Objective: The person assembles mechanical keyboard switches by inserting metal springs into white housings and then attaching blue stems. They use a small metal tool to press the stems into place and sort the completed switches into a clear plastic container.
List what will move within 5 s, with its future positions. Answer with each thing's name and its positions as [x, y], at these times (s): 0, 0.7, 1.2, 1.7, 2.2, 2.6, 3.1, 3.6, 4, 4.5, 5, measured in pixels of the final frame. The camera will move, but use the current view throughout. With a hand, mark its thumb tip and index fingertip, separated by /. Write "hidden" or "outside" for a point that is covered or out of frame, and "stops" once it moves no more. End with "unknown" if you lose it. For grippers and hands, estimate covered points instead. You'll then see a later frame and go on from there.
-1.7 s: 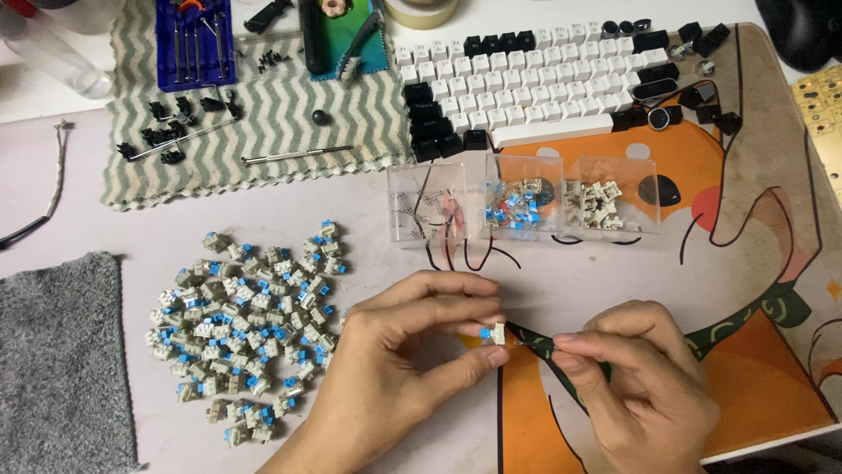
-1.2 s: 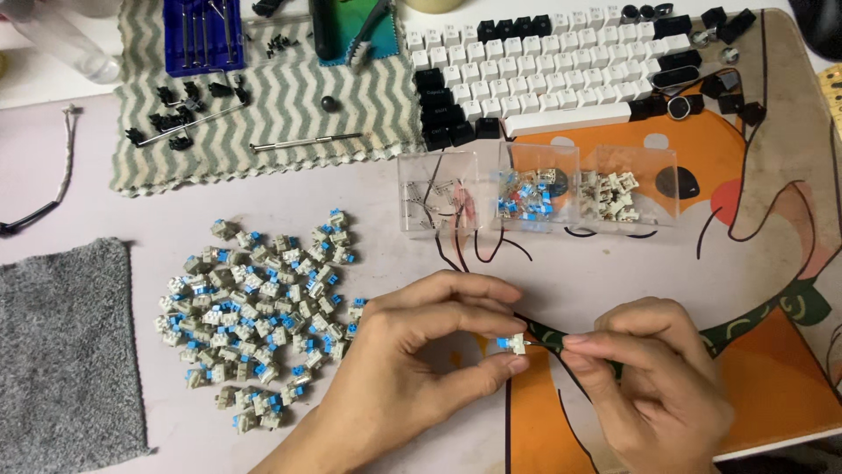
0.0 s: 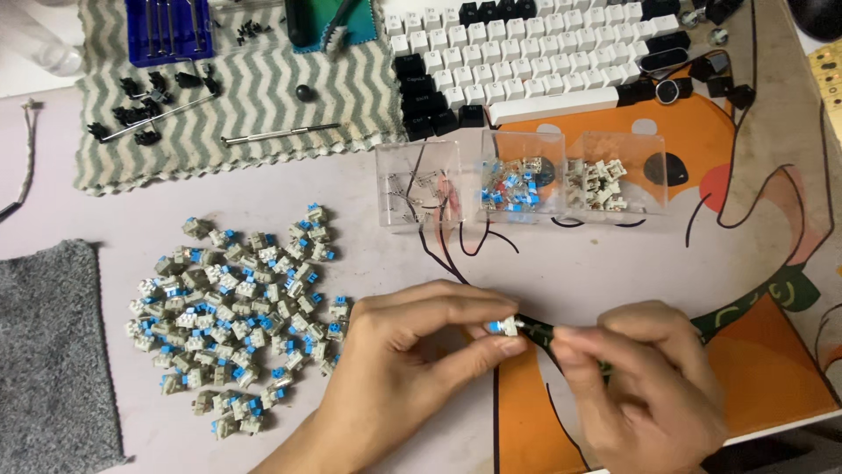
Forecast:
white keyboard switch with blue stem: [503, 327] [515, 346] [523, 355] [518, 346] [505, 327] [503, 329] stops
small metal screwdriver: [539, 329] [575, 349] [561, 363] [551, 350] [542, 346] [535, 342] [524, 345] [524, 345] [528, 347] [532, 348] [535, 347]
left hand: [520, 349]/[519, 318] [513, 372]/[526, 332] [518, 370]/[539, 337] [525, 369]/[538, 334] [504, 334]/[514, 314] [508, 339]/[511, 318] [507, 338]/[509, 319] [504, 336]/[514, 322] [501, 337]/[513, 324] [499, 336]/[508, 324] [498, 333]/[506, 326]
right hand: [569, 335]/[571, 326] [578, 354]/[575, 337] [556, 361]/[554, 339] [542, 345]/[551, 330] [560, 346]/[554, 344] [550, 342]/[543, 343] [537, 350]/[533, 340] [530, 342]/[536, 351] [532, 343]/[536, 351] [542, 349]/[549, 359] [548, 357]/[561, 366]

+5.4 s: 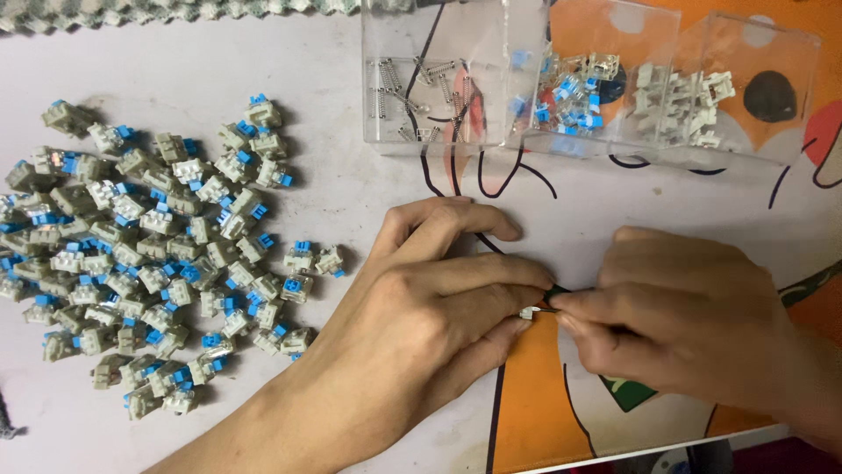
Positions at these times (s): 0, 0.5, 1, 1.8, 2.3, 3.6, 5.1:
white keyboard switch with blue stem: [526, 313] [526, 314] [527, 315] [532, 314] [580, 318] [565, 325] [555, 329]
small metal screwdriver: [549, 311] [549, 311] [552, 313] [551, 313] [603, 302] hidden [564, 334]
left hand: [536, 316]/[542, 304] [532, 318]/[542, 307] [534, 318]/[541, 305] [541, 318]/[545, 307] [584, 351]/[606, 299] [574, 357]/[577, 315] [563, 356]/[577, 322]
right hand: [575, 298]/[577, 305] [577, 300]/[575, 305] [580, 310]/[601, 326] [573, 309]/[594, 321] [622, 322]/[609, 303] [578, 352]/[585, 300] [575, 347]/[575, 317]

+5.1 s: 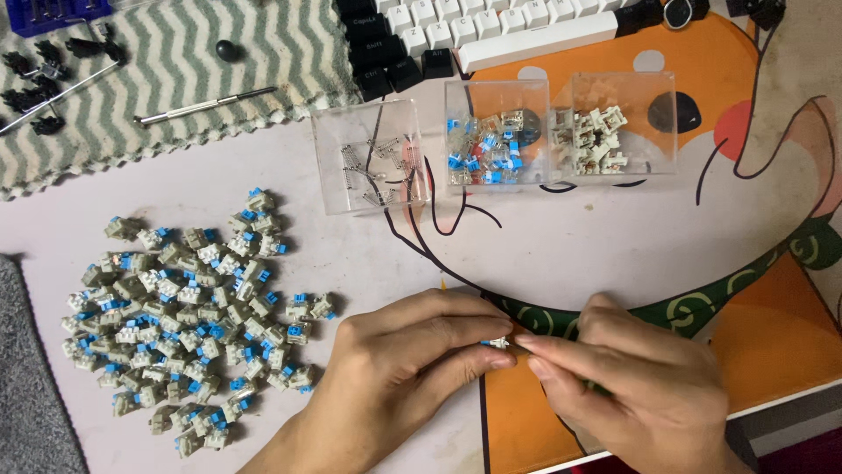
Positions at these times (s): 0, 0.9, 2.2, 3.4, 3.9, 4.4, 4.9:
left hand: [502, 363]/[514, 334] [480, 376]/[512, 343] [506, 373]/[515, 337] [503, 364]/[511, 337] stops

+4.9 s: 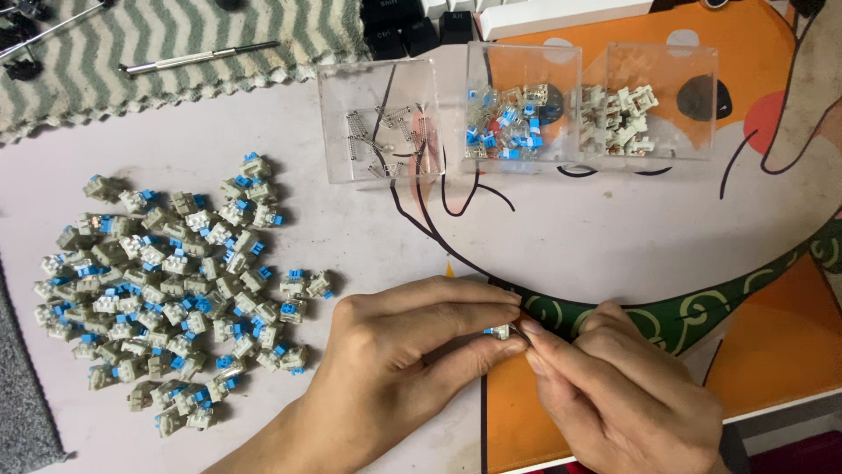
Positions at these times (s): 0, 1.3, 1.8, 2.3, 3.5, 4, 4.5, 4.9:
white keyboard switch with blue stem: [499, 332] [503, 361] [505, 387] [492, 374] [426, 312] [412, 327] [415, 302] [442, 287]
small metal screwdriver: [524, 338] [531, 362] [537, 351] [522, 354] [559, 243] [532, 265] [540, 46] outside
white switch bottom housing: hidden hidden hidden hidden [496, 281] [546, 223] [616, 144] [694, 55]
left hand: [515, 347]/[524, 318] [510, 385]/[525, 351] [524, 422]/[543, 386] [519, 412]/[527, 369] [463, 362]/[461, 294] [446, 369]/[449, 311] [463, 333]/[454, 292] [463, 301]/[486, 273]
right hand: [539, 348]/[523, 321] [539, 371]/[525, 361] [554, 348]/[548, 398] [541, 366]/[576, 381] [519, 277]/[494, 263] [471, 300]/[465, 300] [451, 84]/[435, 64] [711, 60]/[709, 7]

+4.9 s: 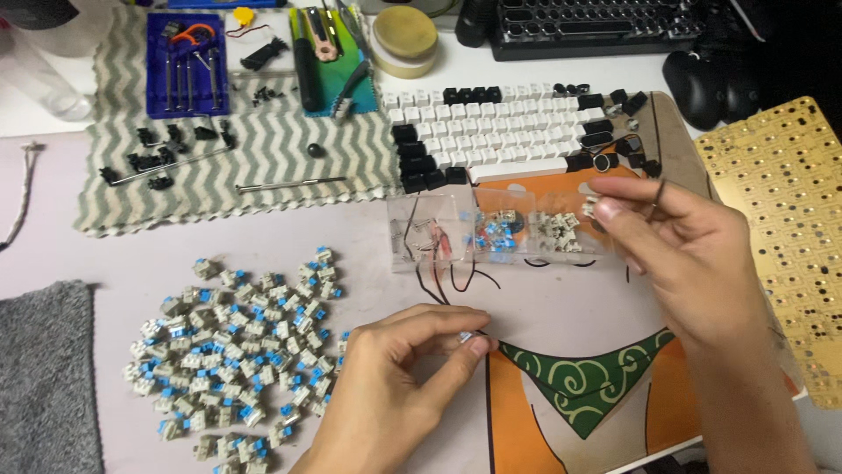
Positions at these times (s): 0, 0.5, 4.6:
small metal screwdriver: [655, 200] [711, 219] hidden
left hand: [483, 344]/[494, 327] [493, 336]/[511, 311] outside
right hand: [599, 210]/[594, 185] [669, 206]/[659, 200] [409, 354]/[398, 329]

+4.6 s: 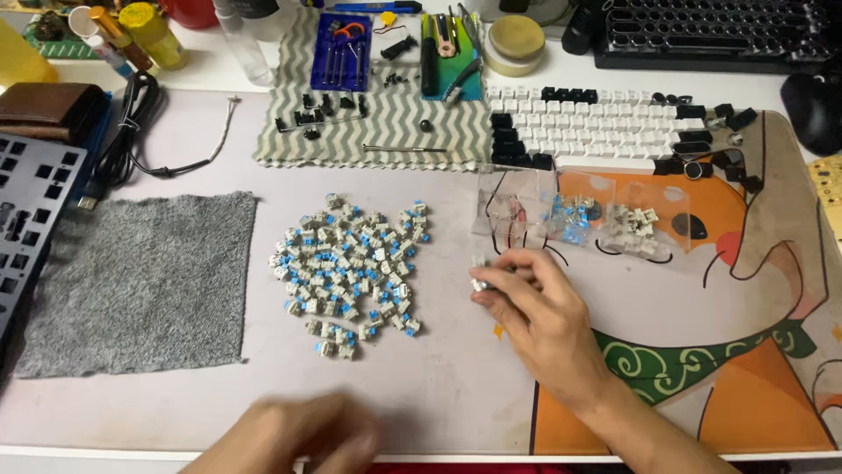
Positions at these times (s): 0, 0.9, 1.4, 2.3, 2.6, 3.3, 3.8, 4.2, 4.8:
small metal screwdriver: hidden [543, 287] [531, 339] [517, 341] [517, 342] [514, 344] [512, 344] [512, 349] [542, 336]
white keyboard switch with blue stem: hidden [491, 308] [485, 319] [489, 327] [492, 328] [490, 332] [489, 335] [488, 338] [492, 328]
white keyboard switch with blue stem: [479, 282] [481, 259] stops
left hand: [390, 420]/[389, 422] [494, 329]/[496, 296] [498, 345]/[466, 332] [494, 350]/[499, 303] [496, 349]/[501, 323] [497, 350]/[505, 325] [496, 351]/[504, 327] [496, 351]/[504, 330] [499, 342]/[506, 325]
right hand: [482, 297]/[477, 275] [532, 318]/[527, 264] [540, 351]/[535, 328] [535, 350]/[535, 329] [532, 350]/[532, 330] [533, 354]/[531, 333] [528, 354]/[526, 333] [528, 357]/[521, 340] [557, 340]/[546, 338]

